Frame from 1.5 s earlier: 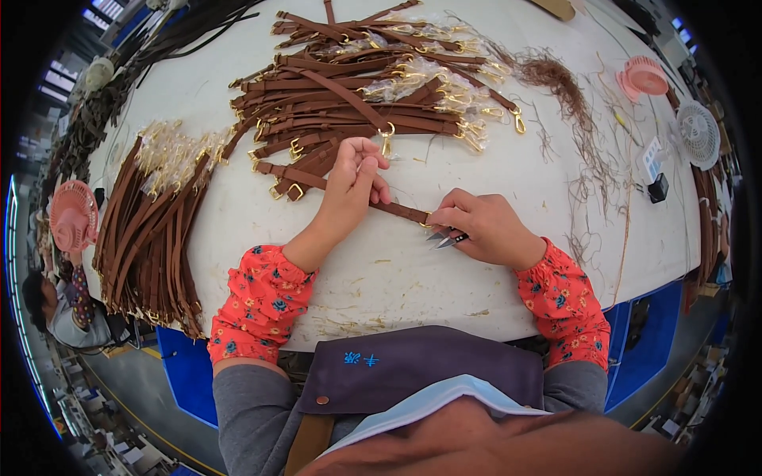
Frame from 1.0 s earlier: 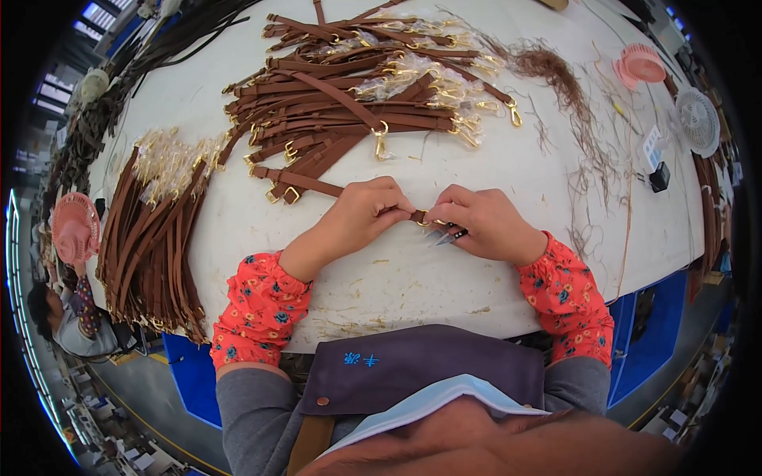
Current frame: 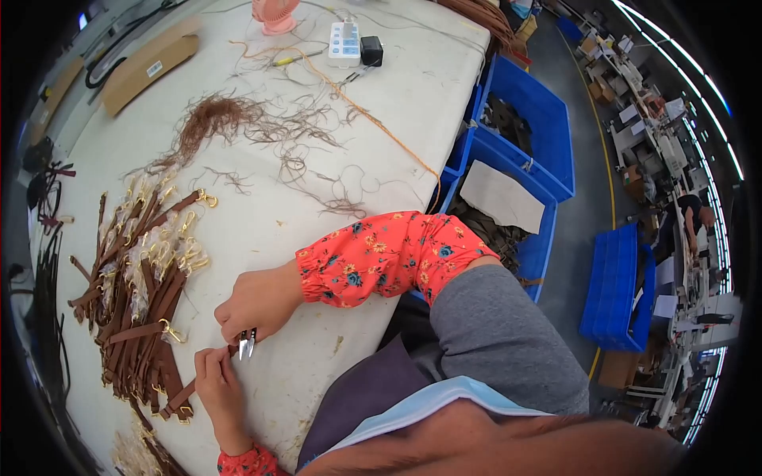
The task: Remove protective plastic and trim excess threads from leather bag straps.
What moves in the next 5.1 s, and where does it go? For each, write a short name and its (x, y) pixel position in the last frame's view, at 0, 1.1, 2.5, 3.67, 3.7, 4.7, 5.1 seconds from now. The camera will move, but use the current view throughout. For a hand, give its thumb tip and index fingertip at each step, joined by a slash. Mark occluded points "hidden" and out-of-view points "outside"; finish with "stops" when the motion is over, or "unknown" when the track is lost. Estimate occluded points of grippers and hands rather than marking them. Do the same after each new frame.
metal thread snips with black handles: (246, 343) (245, 335) (244, 336) (243, 339) (243, 338) (241, 318) (256, 316)
brown leather strap with gold clasp: (198, 383) (207, 376) (205, 377) (208, 377) (206, 379) (202, 381) (213, 381)
left hand: (222, 356)/(222, 350) (239, 341)/(236, 341) (237, 350)/(236, 347) (210, 358)/(202, 349) (218, 358)/(210, 349) (250, 374)/(233, 356) (240, 354)/(234, 341)
right hand: (252, 343)/(242, 342) (249, 332)/(247, 326) (251, 331)/(243, 329) (249, 336)/(247, 329) (250, 337)/(248, 329) (254, 336)/(231, 321) (267, 328)/(244, 325)

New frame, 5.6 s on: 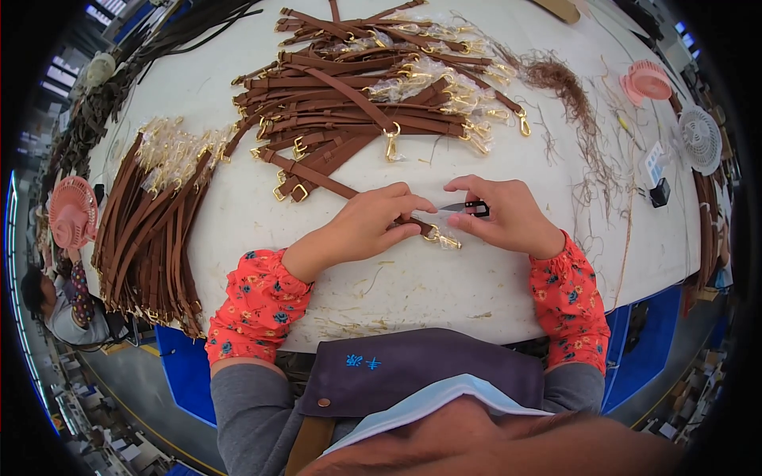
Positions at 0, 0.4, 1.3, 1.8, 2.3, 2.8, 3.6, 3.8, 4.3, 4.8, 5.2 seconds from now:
metal thread snips with black handles: (468, 208) (465, 243) (461, 253) (453, 224) (432, 223) (430, 223) (430, 223) (429, 222) (432, 220) (426, 222) (426, 222)
left hand: (414, 230)/(429, 212) (423, 223)/(417, 219) (405, 191)/(404, 174) (415, 226)/(417, 223) (418, 221)/(416, 218) (420, 223)/(416, 216) (417, 221)/(417, 217) (416, 220)/(416, 215) (399, 196)/(413, 184) (411, 221)/(410, 217) (412, 220)/(410, 217)
right hand: (454, 220)/(454, 194) (456, 254)/(441, 230) (462, 261)/(447, 248) (449, 240)/(446, 225) (439, 230)/(446, 222) (440, 228)/(450, 222) (440, 229)/(447, 221) (442, 229)/(449, 222) (438, 228)/(447, 220) stops

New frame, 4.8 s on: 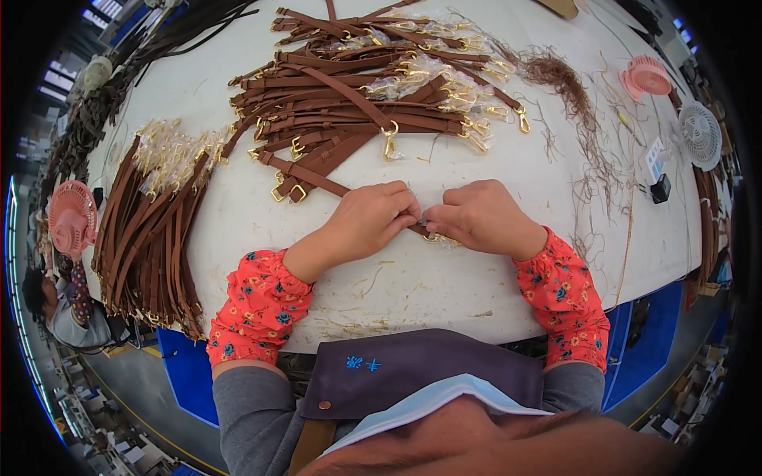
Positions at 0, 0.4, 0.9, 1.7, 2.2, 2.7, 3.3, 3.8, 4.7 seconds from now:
metal thread snips with black handles: (425, 221) (425, 221) (424, 221) (425, 223) (421, 283) (437, 243) (442, 239) (452, 253) (422, 197)
brown leather strap with gold clasp: (350, 195) (352, 196) (349, 195) (350, 195) (338, 251) (346, 261) stops
brown leather strap with gold clasp: (350, 92) (350, 92) (350, 92) (350, 92) (341, 88) (329, 135) (335, 187) (361, 205) (358, 199)
brown leather strap with gold clasp: hidden hidden hidden hidden hidden (347, 139) (357, 186) (382, 150) (382, 150)
left hand: (410, 220)/(409, 217) (411, 219)/(410, 216) (410, 217)/(408, 213) (407, 207)/(406, 202) (368, 150)/(383, 119) (378, 162)/(390, 147) (392, 218)/(410, 187) (383, 227)/(394, 211) (395, 222)/(397, 210)
right hand: (433, 228)/(443, 221) (435, 228)/(446, 222) (433, 228)/(444, 220) (433, 228)/(441, 220) (422, 289)/(404, 265) (437, 255)/(422, 237) (435, 249)/(433, 219) (448, 257)/(442, 240) (435, 208)/(425, 202)

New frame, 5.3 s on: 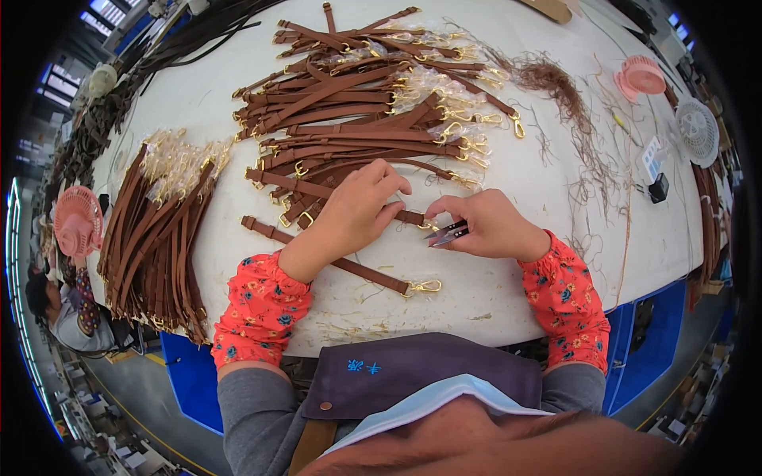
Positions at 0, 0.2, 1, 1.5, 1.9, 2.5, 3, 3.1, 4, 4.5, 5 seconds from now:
metal thread snips with black handles: (449, 233) (449, 236) (452, 241) (452, 240) (432, 219) (425, 223) (423, 219) (424, 219) (420, 219) (425, 221) (433, 216)
left hand: (400, 206)/(405, 188) (411, 232)/(417, 214) (401, 215)/(413, 195) (411, 220)/(411, 213) (409, 220)/(411, 212) (410, 224)/(410, 215) (412, 220)/(411, 212) (415, 221)/(413, 214) (404, 220)/(407, 210) stops
right hand: (438, 243)/(435, 216) (445, 241)/(438, 226) (450, 247)/(444, 235) (445, 249)/(440, 231) (436, 227)/(442, 218) (434, 228)/(445, 221) (433, 226)/(447, 221) (435, 226)/(447, 221) (433, 224)/(442, 218) stops

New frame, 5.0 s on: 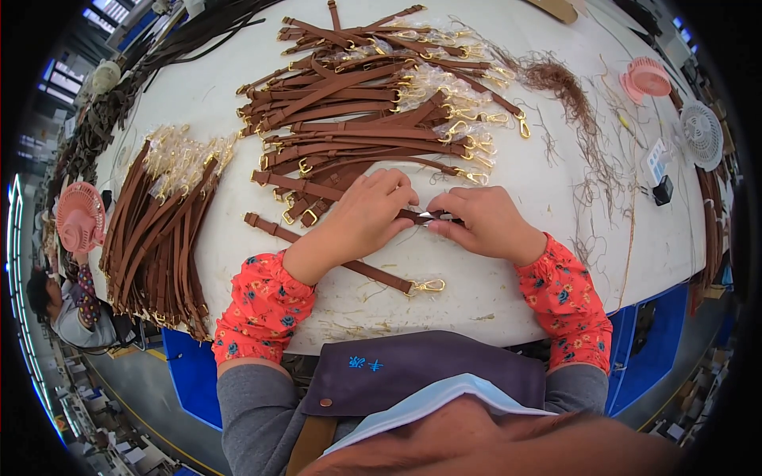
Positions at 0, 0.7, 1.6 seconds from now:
metal thread snips with black handles: (437, 215) (449, 204) (499, 152)
brown leather strap with gold clasp: (342, 198) (353, 204) (361, 201)
right hand: (434, 226)/(443, 215) (430, 216)/(425, 216) (475, 158)/(470, 164)

